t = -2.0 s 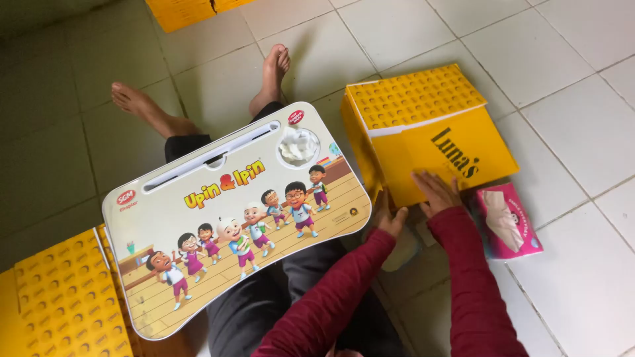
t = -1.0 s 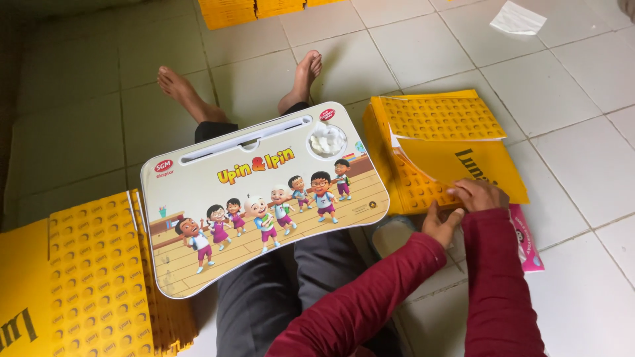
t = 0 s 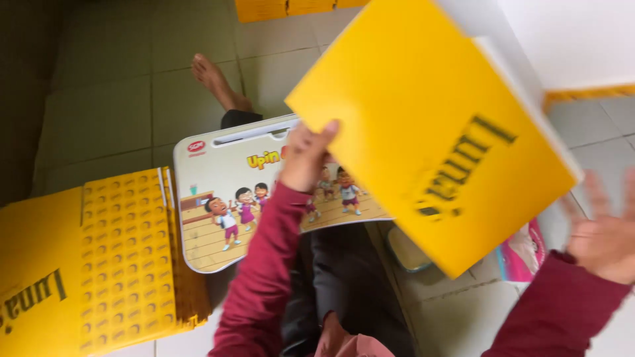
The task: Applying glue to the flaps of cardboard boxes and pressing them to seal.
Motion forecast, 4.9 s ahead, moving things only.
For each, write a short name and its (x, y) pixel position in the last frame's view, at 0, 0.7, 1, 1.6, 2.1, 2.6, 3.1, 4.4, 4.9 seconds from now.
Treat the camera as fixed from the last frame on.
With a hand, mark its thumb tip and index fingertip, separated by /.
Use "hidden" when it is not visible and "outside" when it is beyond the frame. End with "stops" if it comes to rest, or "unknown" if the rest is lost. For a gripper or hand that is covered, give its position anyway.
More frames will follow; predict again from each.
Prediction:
yellow Luna's cardboard box: (437, 134) (272, 194) (267, 204) (260, 187) (261, 177) (272, 182) stops
thin blue-tipped glue applicator stick: hidden (458, 259) (458, 259) (458, 259) (458, 259) (463, 263) (463, 239) (432, 238) (426, 239)
left hand: (338, 127)/(343, 113) (235, 217)/(235, 211) (298, 313)/(307, 308) (260, 281)/(263, 274) (211, 261)/(217, 260) (252, 247)/(260, 234) stops
right hand: outside/(633, 185) (319, 277)/(308, 256) (335, 281)/(326, 261) (325, 249)/(320, 230) (338, 249)/(338, 230) (464, 277)/(477, 266) (465, 241)/(464, 238) (429, 242)/(427, 237) (424, 240)/(421, 235)

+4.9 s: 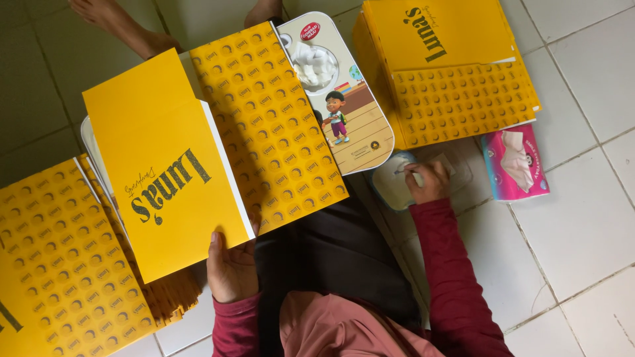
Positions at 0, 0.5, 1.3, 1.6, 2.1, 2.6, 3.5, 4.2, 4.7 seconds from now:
yellow Luna's cardboard box: (212, 149) (212, 149) (214, 149) (215, 148) (216, 146) (217, 146) (218, 144) (193, 146) (196, 145)
thin blue-tipped glue applicator stick: (413, 172) (420, 179) (401, 173) (401, 172) (409, 169) (410, 175) (343, 173) (280, 188) (276, 207)
left hand: (216, 235)/(219, 216) (214, 236)/(220, 221) (225, 243)/(232, 247) (226, 243)/(233, 247) (227, 235)/(232, 235) (232, 233)/(237, 232) (243, 221)/(236, 214) (236, 225)/(242, 219) (241, 228)/(243, 216)
right hand: (410, 173)/(407, 169) (412, 183)/(410, 179) (396, 175)/(394, 172) (397, 171)/(395, 171) (412, 168)/(413, 167) (405, 178)/(401, 175) (347, 173)/(345, 167) (275, 191)/(266, 189) (272, 208)/(261, 208)

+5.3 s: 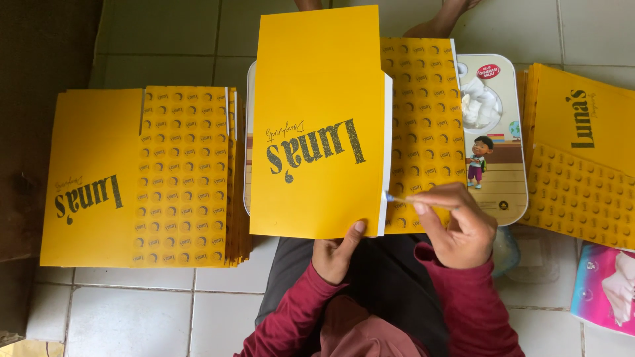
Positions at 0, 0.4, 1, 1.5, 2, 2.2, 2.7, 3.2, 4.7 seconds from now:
thin blue-tipped glue applicator stick: (421, 202) (413, 227) (410, 248) (409, 231) (413, 228) (407, 231) (411, 217) (413, 224) (421, 192)
right hand: (423, 203)/(415, 199) (415, 227)/(407, 225) (408, 246)/(403, 240) (408, 232)/(405, 226) (417, 228)/(404, 227) (416, 235)/(399, 235) (421, 221)/(408, 222) (418, 222)/(407, 225) (427, 190)/(419, 187)

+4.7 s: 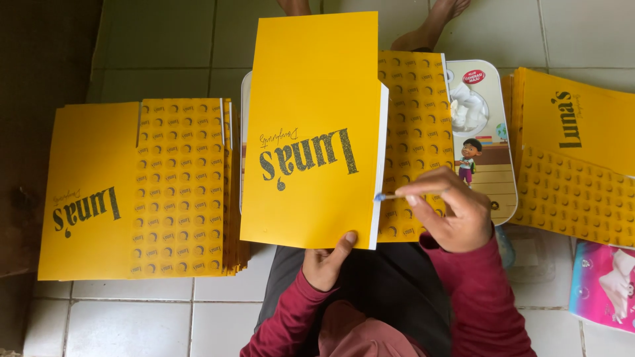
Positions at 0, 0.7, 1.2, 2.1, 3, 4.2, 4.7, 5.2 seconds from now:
yellow Luna's cardboard box: (350, 139) (350, 142) (349, 145) (354, 156) (353, 147) stops
thin blue-tipped glue applicator stick: (407, 195) (422, 172) (401, 170) (387, 146) (537, 219) (496, 236) (505, 236) (558, 248)
left hand: (352, 232)/(356, 221) (350, 236)/(351, 221) (348, 238)/(351, 224) (342, 234)/(339, 217) (324, 223)/(325, 201) (342, 217)/(326, 200) (343, 217)/(328, 199) (342, 221)/(332, 201)
right hand: (413, 193)/(404, 190) (427, 170)/(423, 169) (402, 170)/(402, 165) (384, 147)/(377, 142) (541, 213)/(539, 215) (490, 234)/(492, 231) (510, 234)/(511, 232) (567, 245)/(574, 243)

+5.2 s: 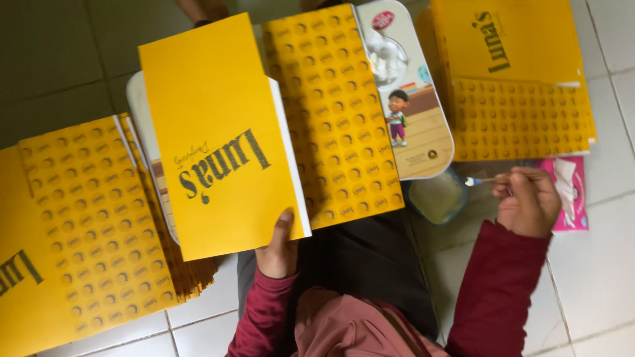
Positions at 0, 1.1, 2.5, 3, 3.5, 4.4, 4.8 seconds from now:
thin blue-tipped glue applicator stick: (501, 179) (307, 89) (304, 97) (297, 86) (297, 86) (298, 123) (288, 87)
left hand: (286, 214)/(271, 194) (293, 213)/(284, 195) stops
right hand: (508, 175)/(514, 171) (305, 83)/(302, 78) (302, 93)/(301, 88) (294, 82)/(294, 79) (294, 85)/(294, 83) (294, 122)/(294, 121) (286, 82)/(287, 83)

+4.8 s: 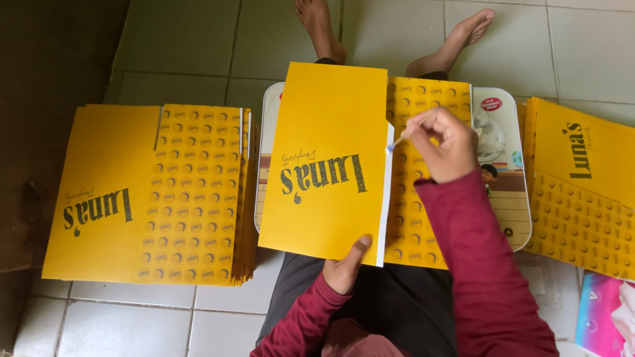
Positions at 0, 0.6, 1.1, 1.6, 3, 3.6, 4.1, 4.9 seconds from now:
yellow Luna's cardboard box: (369, 167) (370, 164) (370, 160) (368, 161) (370, 158) (371, 157) (371, 158) (384, 160)
thin blue-tipped glue applicator stick: (410, 132) (431, 240) (432, 263) (416, 270) (418, 277) (421, 283) (438, 256) (596, 330)
left hand: (365, 240)/(363, 219) (366, 249)/(358, 256) (368, 239)/(374, 242) (371, 233)/(380, 245) (373, 234)/(379, 249) (375, 234)/(382, 247) (374, 234)/(380, 249) (357, 242)/(354, 222)
right hand: (409, 128)/(411, 129) (440, 237)/(443, 234) (436, 258)/(439, 258) (416, 271)/(423, 276) (414, 270)/(418, 269) (418, 275)/(419, 274) (433, 248)/(439, 250) (587, 316)/(598, 318)

